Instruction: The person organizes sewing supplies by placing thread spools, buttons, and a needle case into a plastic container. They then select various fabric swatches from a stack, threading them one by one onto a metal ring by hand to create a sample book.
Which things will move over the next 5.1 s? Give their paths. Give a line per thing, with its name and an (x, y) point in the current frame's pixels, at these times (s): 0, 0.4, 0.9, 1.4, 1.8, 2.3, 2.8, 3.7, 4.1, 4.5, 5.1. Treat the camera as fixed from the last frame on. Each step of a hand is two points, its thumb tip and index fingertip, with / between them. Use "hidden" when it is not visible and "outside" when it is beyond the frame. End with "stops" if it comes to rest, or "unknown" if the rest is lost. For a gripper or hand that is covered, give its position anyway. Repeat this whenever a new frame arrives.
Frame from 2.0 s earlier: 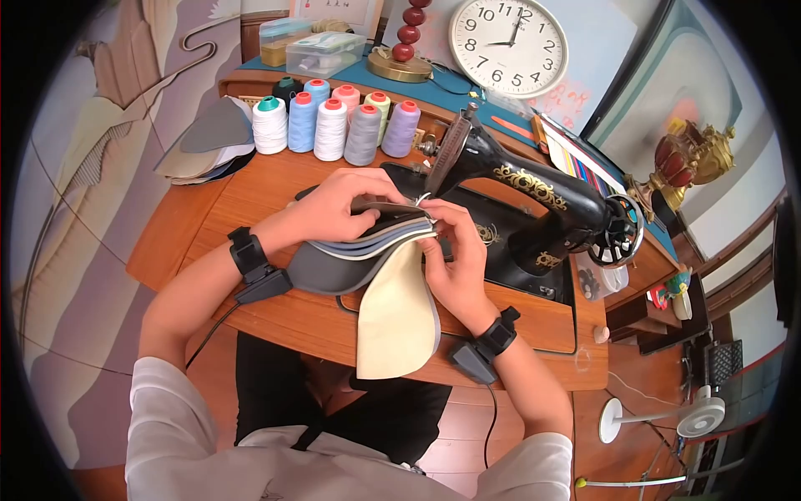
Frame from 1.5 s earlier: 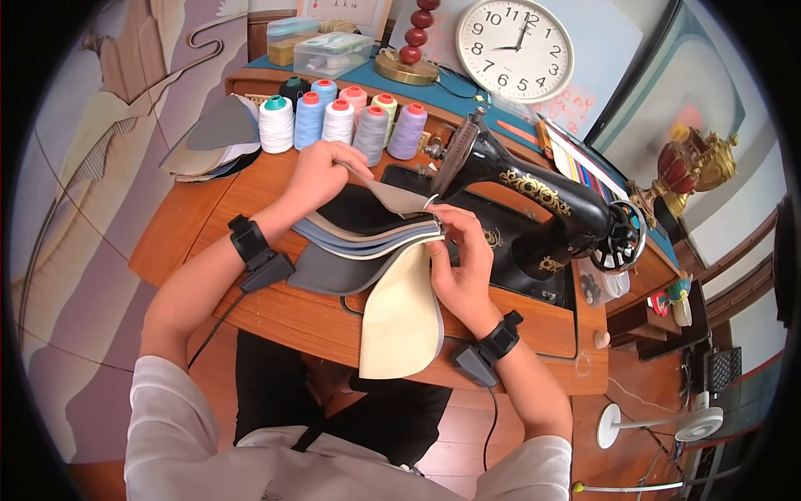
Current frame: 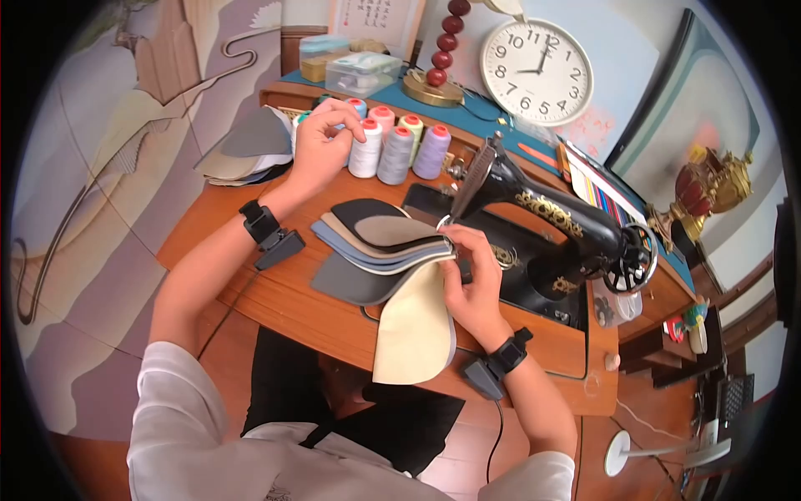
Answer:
gray fabric swatch: (258, 133) (263, 134) (262, 132) (284, 41) (422, 222) (409, 230) (408, 224) (387, 239) (385, 240) (402, 224) (384, 234)
left hand: (349, 131)/(360, 138) (260, 114)/(241, 110) (259, 134)/(235, 126) (312, 66)/(297, 63) (389, 234)/(402, 226) (416, 249)/(438, 239) (413, 253)/(426, 243) (405, 254)/(423, 249) (410, 243)/(421, 239) (405, 224)/(412, 224) (402, 239)/(404, 235)

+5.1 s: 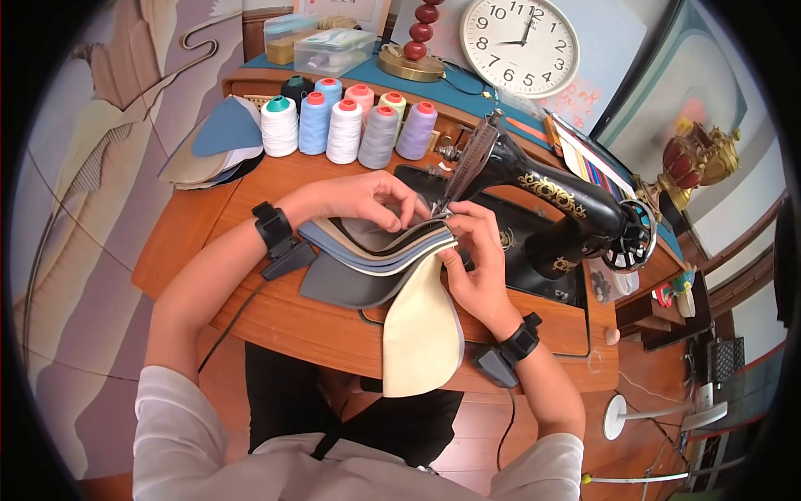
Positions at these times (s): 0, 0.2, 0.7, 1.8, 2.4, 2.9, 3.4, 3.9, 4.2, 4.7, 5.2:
blue fabric swatch: (227, 128) (227, 128) (227, 128) (228, 100) (403, 212) (422, 209) (422, 207) (418, 211) (421, 211) (417, 216) (415, 219)
left hand: (399, 233)/(400, 228) (394, 242)/(390, 238) (404, 155)/(396, 167) (235, 95)/(218, 93) (383, 202)/(402, 190) (416, 227)/(416, 214) (424, 215)/(432, 204) (417, 219)/(429, 214) (422, 220)/(433, 216) (410, 224)/(410, 223) (415, 218)/(433, 203)
right hand: (442, 247)/(446, 222) (441, 248)/(448, 223) (439, 250)/(451, 208) (444, 253)/(447, 223) (453, 254)/(453, 227) (449, 255)/(451, 224) (444, 249)/(445, 220) (442, 251)/(440, 222) (438, 252)/(435, 222) (439, 251)/(452, 215) (440, 248)/(460, 202)

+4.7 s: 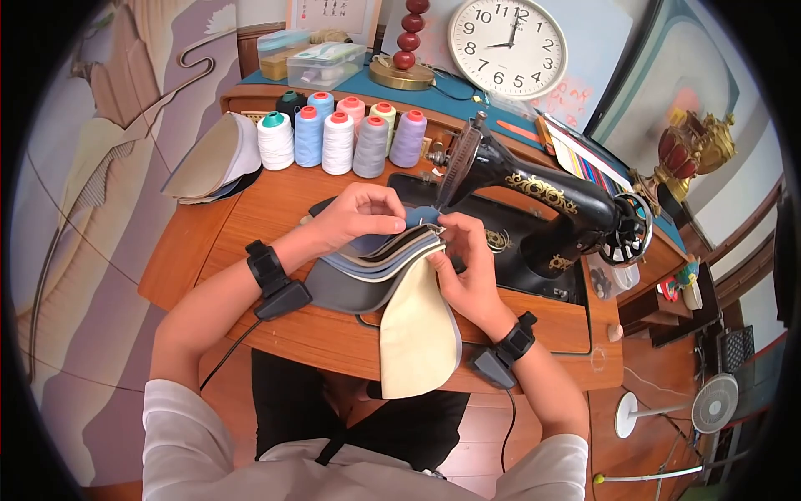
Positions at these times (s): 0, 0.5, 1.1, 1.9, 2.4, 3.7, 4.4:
blue fabric swatch: (407, 220) (404, 223) (378, 240) (371, 244) (375, 239) (385, 233) (384, 233)
taupe fabric swatch: (199, 159) (199, 159) (199, 159) (199, 159) (199, 159) (204, 160) (362, 99)
left hand: (400, 228)/(401, 227) (405, 223)/(422, 207) (399, 233)/(412, 221) (401, 227)/(413, 221) (402, 224)/(407, 229) (217, 155)/(197, 141) (349, 124)/(352, 106)

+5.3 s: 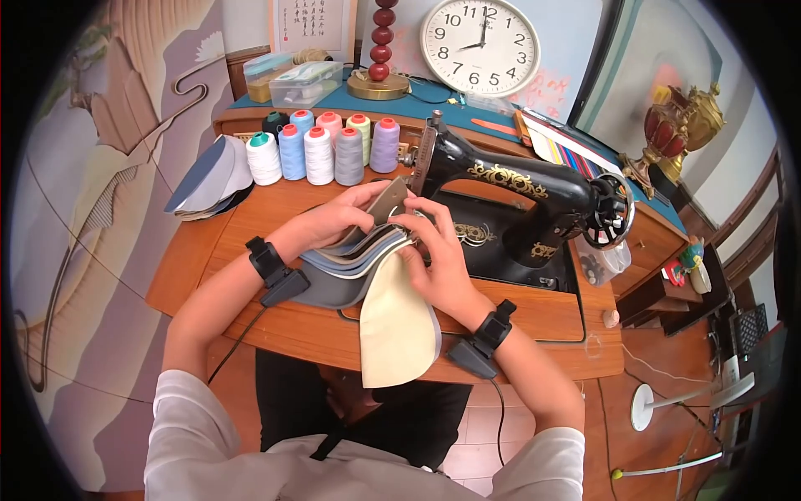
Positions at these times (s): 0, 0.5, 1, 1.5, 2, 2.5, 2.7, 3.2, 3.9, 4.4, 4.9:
metal binder ring: (398, 218) (396, 216) (392, 216) (390, 217) (389, 221) (389, 221) (396, 223) (396, 221) (391, 236) (395, 223) (393, 222)
taupe fabric swatch: (382, 207) (364, 204) (361, 207) (360, 207) (345, 210) (337, 215) (338, 223) (342, 226) (331, 237) stops
left hand: (367, 231)/(409, 196) (381, 214)/(386, 188) (378, 213)/(395, 198) (376, 216)/(394, 201) (373, 228)/(391, 209) (353, 217)/(373, 213) (356, 222)/(370, 219) (375, 214)/(381, 211) (377, 220)/(390, 221) (379, 220)/(383, 223) (376, 216)/(379, 225)
right hand: (406, 250)/(394, 222) (405, 250)/(392, 219) (405, 250)/(387, 222) (405, 250)/(386, 222) (404, 248)/(391, 221) (403, 247)/(391, 220) (403, 250)/(395, 218) (403, 254)/(389, 221) (402, 260)/(381, 235) (402, 249)/(399, 211) (400, 251)/(391, 220)

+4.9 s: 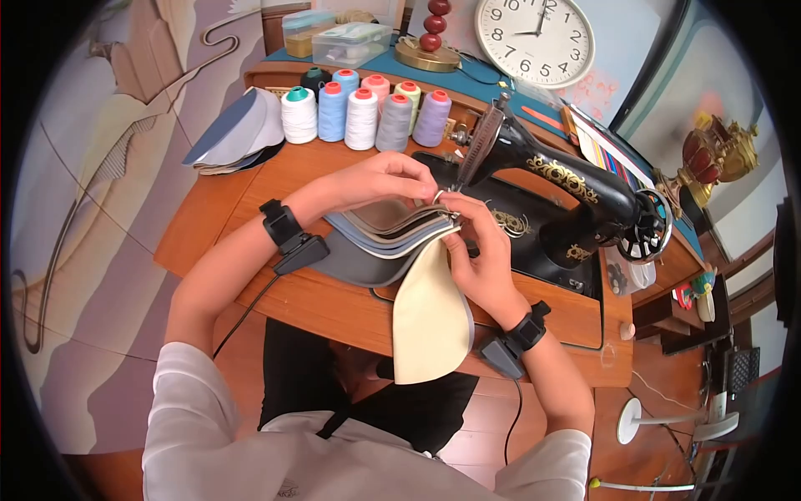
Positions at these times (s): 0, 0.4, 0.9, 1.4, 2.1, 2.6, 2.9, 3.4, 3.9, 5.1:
taupe fabric swatch: (388, 213) (397, 201) (376, 199) (371, 200) (386, 223) hidden hidden hidden hidden hidden
navy fabric swatch: (218, 128) (218, 128) (226, 121) (253, 53) (454, 191) (442, 187) (413, 191) (403, 199) (407, 195) (395, 189)
left hand: (430, 194)/(430, 204) (376, 226)/(385, 222) (223, 120)/(209, 120) (243, 69)/(226, 69) (433, 206)/(458, 181) (420, 208)/(453, 181) (396, 190)/(431, 183) (404, 209)/(444, 196) (396, 208)/(432, 193) (420, 205)/(436, 193)
right hand: (448, 235)/(445, 201) (453, 237)/(444, 197) (452, 241)/(444, 195) (450, 240)/(441, 203) (450, 240)/(446, 204) (451, 236)/(446, 203) (451, 234)/(442, 203) (449, 236)/(429, 209) (451, 235)/(437, 209) (447, 237)/(436, 210)

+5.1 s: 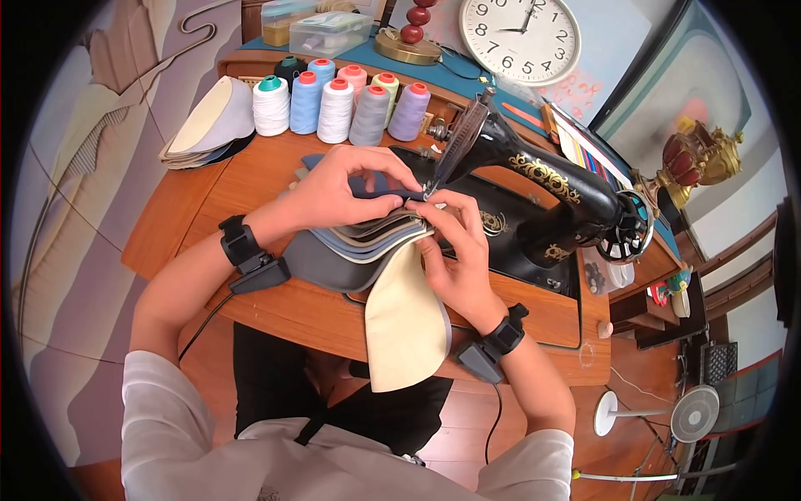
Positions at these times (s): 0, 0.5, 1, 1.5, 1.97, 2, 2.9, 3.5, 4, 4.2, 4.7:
bundle of fabric swatches: (380, 263) (381, 262) (381, 262) (364, 251) (368, 242) (368, 243) (370, 246) (367, 256) stops
metal binder ring: (414, 207) (423, 208) (435, 209) (452, 216) (459, 213) (459, 214) (457, 214) (443, 228) (442, 232) (441, 233) (438, 217)
navy fabric swatch: (369, 187) (357, 189) (332, 164) (325, 162) (329, 160) (330, 160) (335, 161) (348, 165) stops
left hand: (395, 204)/(413, 191) (394, 216)/(404, 201) (413, 254)/(404, 195) (402, 227)/(398, 183) (403, 217)/(396, 181) (403, 216)/(396, 181) (403, 229)/(407, 195) (403, 246)/(414, 207) (402, 249)/(410, 212) (401, 248)/(411, 214) (402, 243)/(412, 207)
right hand: (424, 237)/(413, 209) (422, 235)/(431, 201) (424, 231)/(444, 197) (417, 227)/(445, 194) (427, 217)/(469, 181) (428, 216)/(472, 180) (427, 226)/(449, 196) (427, 244)/(438, 207) (425, 246)/(435, 211) (424, 249)/(432, 214) (425, 243)/(447, 200)

